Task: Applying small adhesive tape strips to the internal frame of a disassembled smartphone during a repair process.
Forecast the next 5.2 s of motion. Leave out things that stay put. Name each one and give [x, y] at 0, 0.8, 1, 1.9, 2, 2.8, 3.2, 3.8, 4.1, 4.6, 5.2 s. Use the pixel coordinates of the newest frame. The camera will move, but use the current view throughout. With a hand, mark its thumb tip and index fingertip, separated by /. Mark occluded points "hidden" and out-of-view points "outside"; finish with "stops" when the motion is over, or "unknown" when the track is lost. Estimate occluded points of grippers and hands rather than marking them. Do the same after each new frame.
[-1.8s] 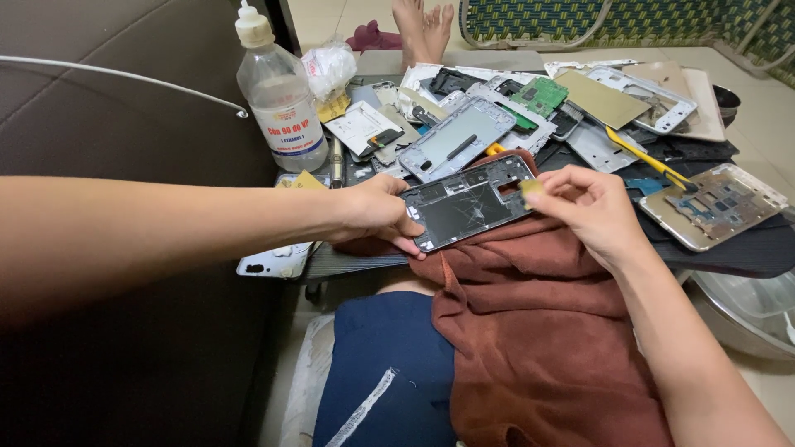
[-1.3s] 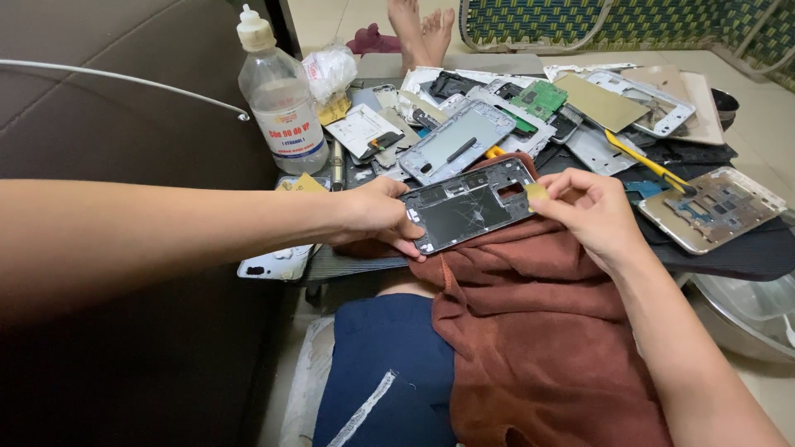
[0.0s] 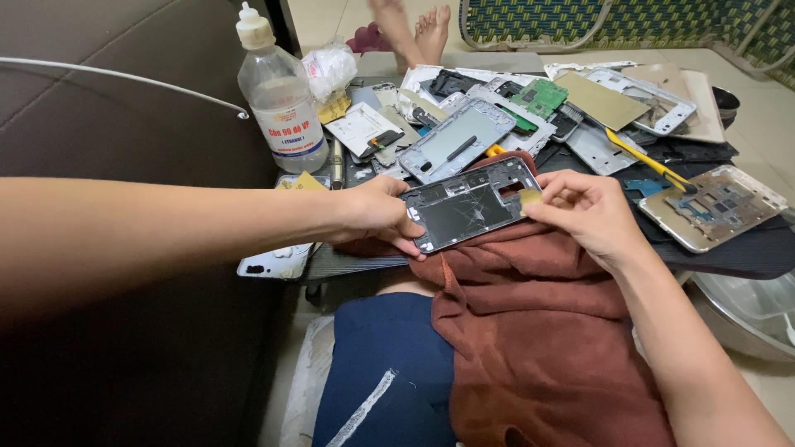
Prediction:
small yellow adhesive tape piece: [529, 197] [529, 198] [535, 193] [534, 197] [536, 197] [527, 199] [524, 202] [527, 198] [531, 195] [530, 192] [525, 158]
left hand: [420, 228]/[421, 213] [420, 228]/[420, 213] [419, 229]/[419, 212] [419, 228]/[420, 213] [420, 228]/[420, 212] [418, 228]/[418, 213] [420, 230]/[421, 212] [420, 230]/[422, 210] [421, 229]/[423, 210] [416, 231]/[409, 190] [421, 231]/[417, 204]
right hand: [526, 212]/[543, 208] [528, 211]/[542, 208] [531, 203]/[547, 202] [532, 212]/[545, 207] [532, 209]/[545, 205] [525, 213]/[538, 202] [524, 212]/[536, 204] [526, 206]/[538, 198] [528, 202]/[540, 196] [529, 201]/[537, 193] [516, 166]/[531, 162]

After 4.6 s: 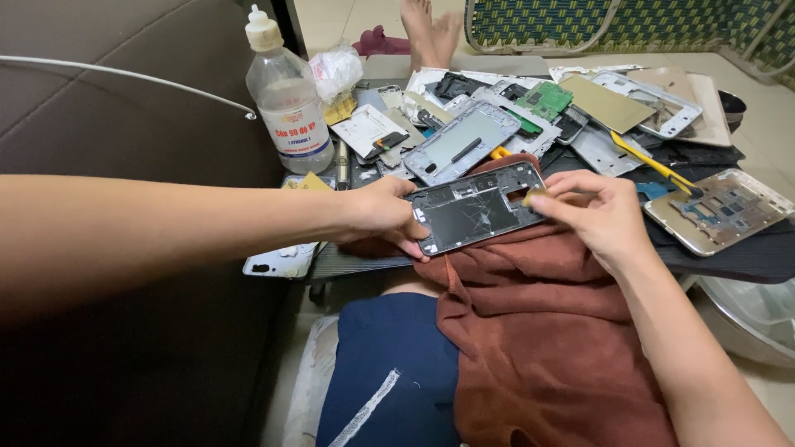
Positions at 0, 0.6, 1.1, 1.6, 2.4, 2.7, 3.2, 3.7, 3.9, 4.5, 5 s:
small yellow adhesive tape piece: [534, 195] [530, 160] [531, 185] [535, 195] [535, 198] [534, 196] [533, 195] [534, 186] [532, 197] stops
right hand: [533, 204]/[541, 195] [521, 169]/[535, 165] [529, 192]/[533, 195] [533, 198]/[537, 204] [535, 198]/[535, 203] stops

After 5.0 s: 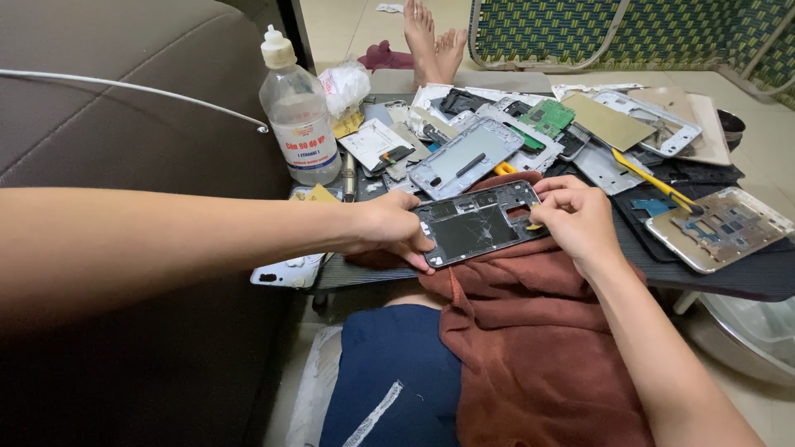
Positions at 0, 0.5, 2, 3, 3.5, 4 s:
small yellow adhesive tape piece: [534, 215] [536, 206] [534, 206] [534, 216] [536, 213] [539, 189]
right hand: [532, 215]/[534, 220] [533, 212]/[533, 215] [530, 215]/[531, 218] [532, 217]/[534, 223] [533, 214]/[536, 220] [533, 194]/[538, 204]

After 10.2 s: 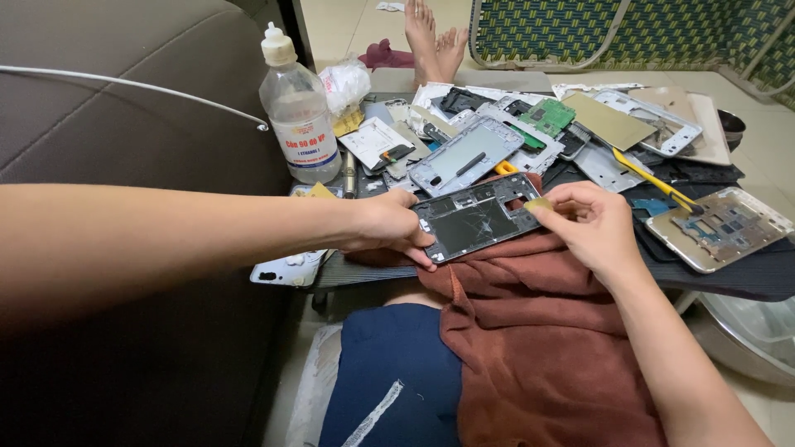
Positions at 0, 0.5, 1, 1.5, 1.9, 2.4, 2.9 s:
small yellow adhesive tape piece: [537, 204] [542, 210] [550, 202] [546, 209] [554, 207] [544, 214] [542, 206]
left hand: [430, 238]/[420, 211] [430, 234]/[423, 213] [430, 238]/[419, 209] [431, 238]/[420, 209] [428, 237]/[419, 209] [429, 237]/[421, 213] [409, 261]/[411, 262]
right hand: [537, 212]/[542, 206] [541, 215]/[548, 211] [549, 210]/[554, 207] [549, 217]/[551, 214] [556, 215]/[560, 214] [548, 224]/[550, 222] [541, 214]/[552, 209]

